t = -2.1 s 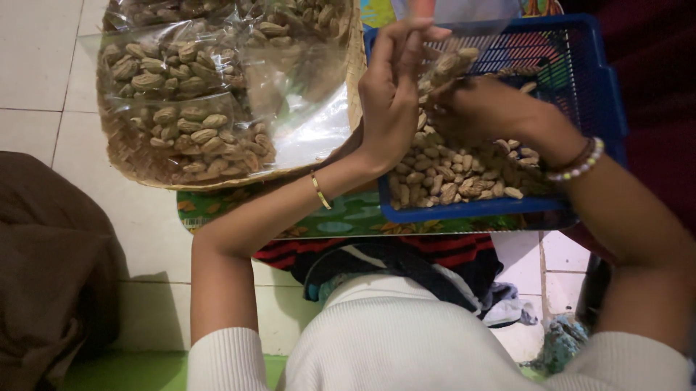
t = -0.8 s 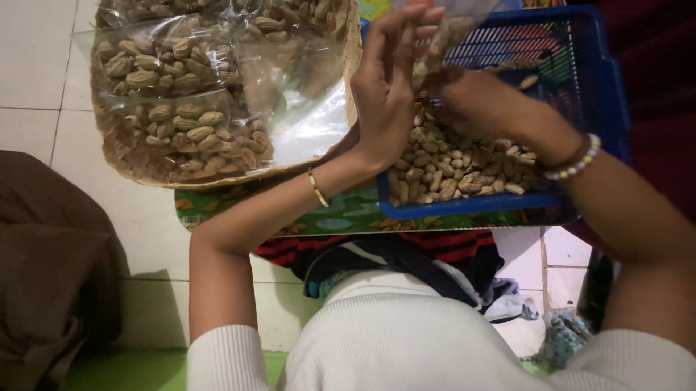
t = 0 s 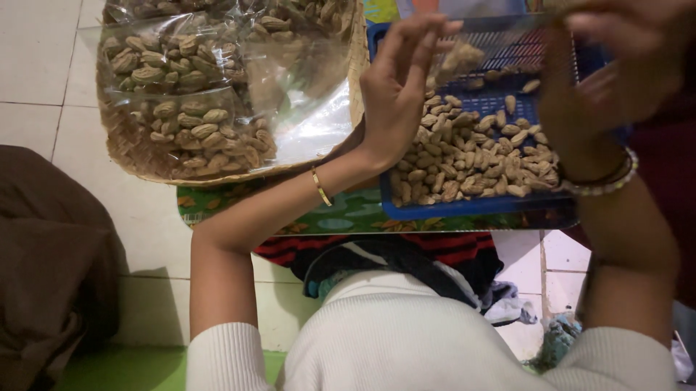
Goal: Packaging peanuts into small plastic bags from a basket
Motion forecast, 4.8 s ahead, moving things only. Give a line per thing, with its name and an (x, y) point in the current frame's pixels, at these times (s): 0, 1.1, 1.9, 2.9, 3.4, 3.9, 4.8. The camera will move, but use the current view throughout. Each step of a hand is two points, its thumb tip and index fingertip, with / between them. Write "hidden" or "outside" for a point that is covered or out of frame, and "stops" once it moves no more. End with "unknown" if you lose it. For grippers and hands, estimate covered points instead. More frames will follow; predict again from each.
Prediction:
clear plastic bag of peanuts: (474, 50) (474, 45) (456, 45) (496, 53) (480, 57) (478, 61) (460, 50)
left hand: (436, 44)/(442, 22) (468, 63)/(452, 28) (469, 63)/(438, 17) (467, 93)/(469, 55) (471, 82)/(463, 42) (466, 88)/(465, 46) (459, 75)/(449, 30)
right hand: (544, 22)/(573, 23) outside/(525, 6) (446, 144)/(429, 143) (631, 17)/(672, 11) (531, 64)/(539, 62) (522, 89)/(513, 57) (488, 140)/(477, 129)

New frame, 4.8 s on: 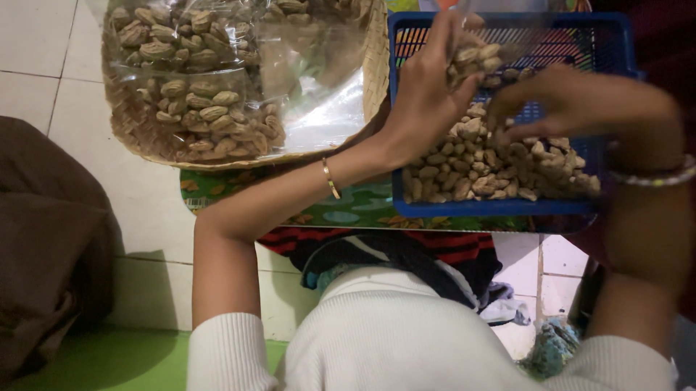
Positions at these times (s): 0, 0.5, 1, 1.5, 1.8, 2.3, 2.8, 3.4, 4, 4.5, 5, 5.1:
clear plastic bag of peanuts: (487, 48) (516, 52) (485, 38) (483, 42) (482, 42) (508, 54) (492, 47) (472, 39) (483, 41) (512, 53) (479, 39) (480, 39)
left hand: (483, 73)/(480, 25) (475, 94)/(489, 52) (483, 68)/(472, 19) (486, 65)/(473, 21) (485, 66)/(468, 20) (481, 88)/(485, 48) (495, 74)/(481, 30) (484, 64)/(463, 19) (485, 70)/(470, 26) (480, 92)/(485, 51) (480, 67)/(466, 22) (483, 63)/(465, 21)
right hand: (505, 142)/(494, 131) (645, 3)/(642, 7) (590, 52)/(592, 59) (465, 153)/(452, 143) (475, 143)/(464, 130) (676, 7)/(679, 17) (550, 21)/(570, 6) (479, 119)/(451, 102) (469, 144)/(457, 125) (644, 5)/outside (534, 60)/(540, 53) (503, 122)/(494, 99)

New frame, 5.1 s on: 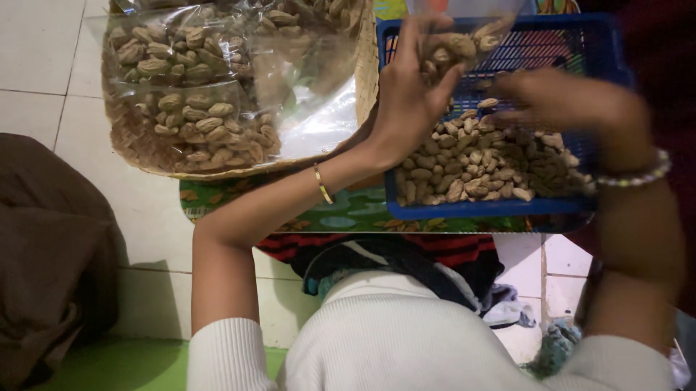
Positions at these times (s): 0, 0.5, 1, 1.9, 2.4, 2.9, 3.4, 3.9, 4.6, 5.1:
clear plastic bag of peanuts: (463, 43) (462, 45) (491, 58) (459, 43) (458, 44) (474, 58) (495, 63) (458, 41) (452, 41) (492, 57)
left hand: (468, 67)/(447, 27) (466, 68)/(445, 29) (466, 94)/(466, 56) (469, 69)/(444, 28) (468, 62)/(439, 25) (470, 88)/(459, 41) (468, 100)/(472, 60) (466, 62)/(444, 26) (467, 64)/(438, 17) (472, 89)/(468, 44)
right hand: (494, 123)/(485, 101) (460, 144)/(444, 135) (668, 35)/outside (464, 139)/(445, 104) (463, 142)/(435, 136) (521, 46)/(526, 30) (646, 12)/outside (522, 60)/(517, 64) (453, 148)/(441, 136) (684, 24)/outside

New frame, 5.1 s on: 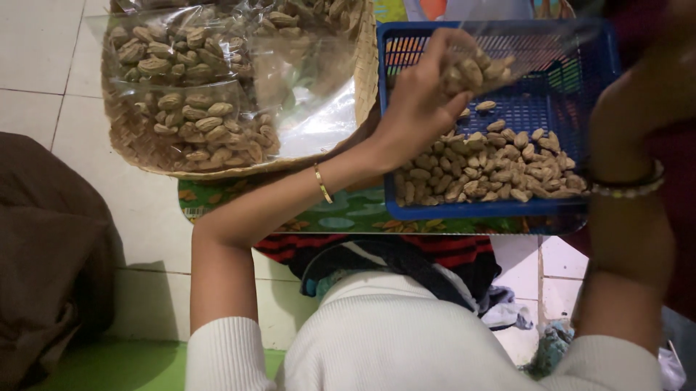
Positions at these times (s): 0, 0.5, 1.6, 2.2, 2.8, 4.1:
clear plastic bag of peanuts: (494, 61) (461, 46) (460, 45) (491, 63) (460, 46) (495, 63)
left hand: (474, 92)/(471, 48) (468, 72)/(449, 29) (467, 76)/(448, 30) (469, 99)/(469, 57) (467, 75)/(448, 33) (471, 99)/(469, 58)
right hand: (680, 31)/outside (524, 52)/(532, 53) (453, 143)/(457, 118) (585, 0)/outside (442, 173)/(422, 149) (631, 24)/outside

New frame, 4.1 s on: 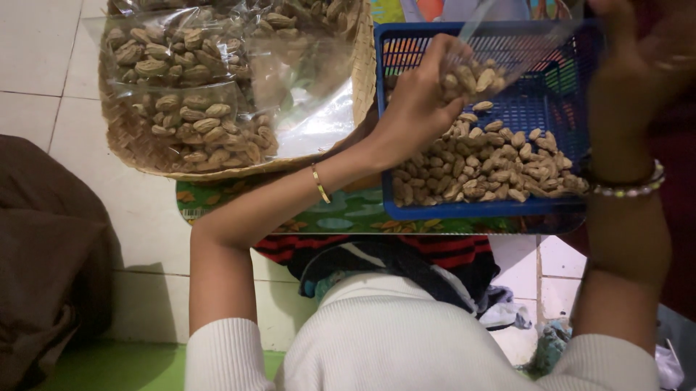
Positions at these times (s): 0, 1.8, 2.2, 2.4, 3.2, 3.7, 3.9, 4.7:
clear plastic bag of peanuts: (494, 63) (458, 46) (457, 45) (457, 44) (496, 62) (466, 41) (459, 35) (457, 41)
left hand: (470, 99)/(468, 59) (459, 74)/(445, 28) (461, 72)/(444, 28) (460, 74)/(441, 28) (467, 101)/(470, 59) (460, 77)/(445, 28) (459, 70)/(441, 24) (473, 71)/(439, 21)
right hand: (628, 24)/(646, 0) (544, 56)/(537, 46) (450, 166)/(439, 164) (447, 169)/(444, 167) outside (464, 139)/(467, 135) (428, 148)/(429, 123) (402, 170)/(400, 157)

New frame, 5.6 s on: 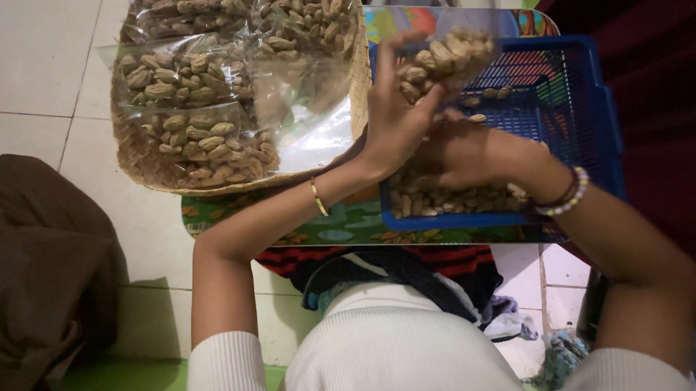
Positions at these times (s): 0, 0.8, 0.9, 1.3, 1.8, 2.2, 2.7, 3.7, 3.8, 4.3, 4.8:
clear plastic bag of peanuts: (446, 56) (452, 69) (452, 69) (451, 65) (449, 71) (444, 68) (443, 67) (446, 56) (444, 56) (449, 61) (439, 56)
left hand: (447, 90)/(422, 37) (453, 86)/(436, 55) (455, 85)/(440, 54) (449, 77)/(437, 52) (459, 91)/(435, 51) (453, 82)/(425, 41) (454, 80)/(426, 46) (455, 82)/(417, 33) (455, 83)/(416, 32) (463, 91)/(425, 38) (456, 84)/(417, 34)
right hand: (410, 186)/(410, 163) (476, 82)/(474, 42) (475, 83)/(476, 48) (473, 79)/(481, 50) (468, 80)/(475, 58) (463, 88)/(474, 51) (462, 83)/(467, 50) (497, 54)/(485, 33) (493, 47)/(485, 29) (486, 77)/(496, 49) (476, 62)/(476, 60)

